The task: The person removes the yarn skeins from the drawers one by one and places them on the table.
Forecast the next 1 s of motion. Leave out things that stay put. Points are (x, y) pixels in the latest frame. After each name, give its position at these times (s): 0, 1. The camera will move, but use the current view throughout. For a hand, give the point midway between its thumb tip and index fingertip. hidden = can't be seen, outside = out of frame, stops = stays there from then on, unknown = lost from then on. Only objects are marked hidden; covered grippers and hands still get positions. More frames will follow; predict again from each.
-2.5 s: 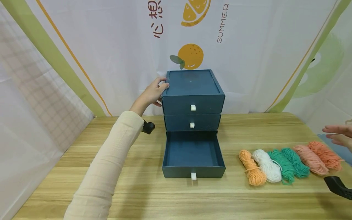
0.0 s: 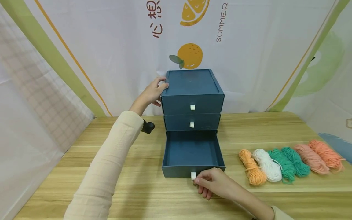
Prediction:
blue drawer with white handle: (193, 157) (192, 145)
right hand: (191, 184) (190, 167)

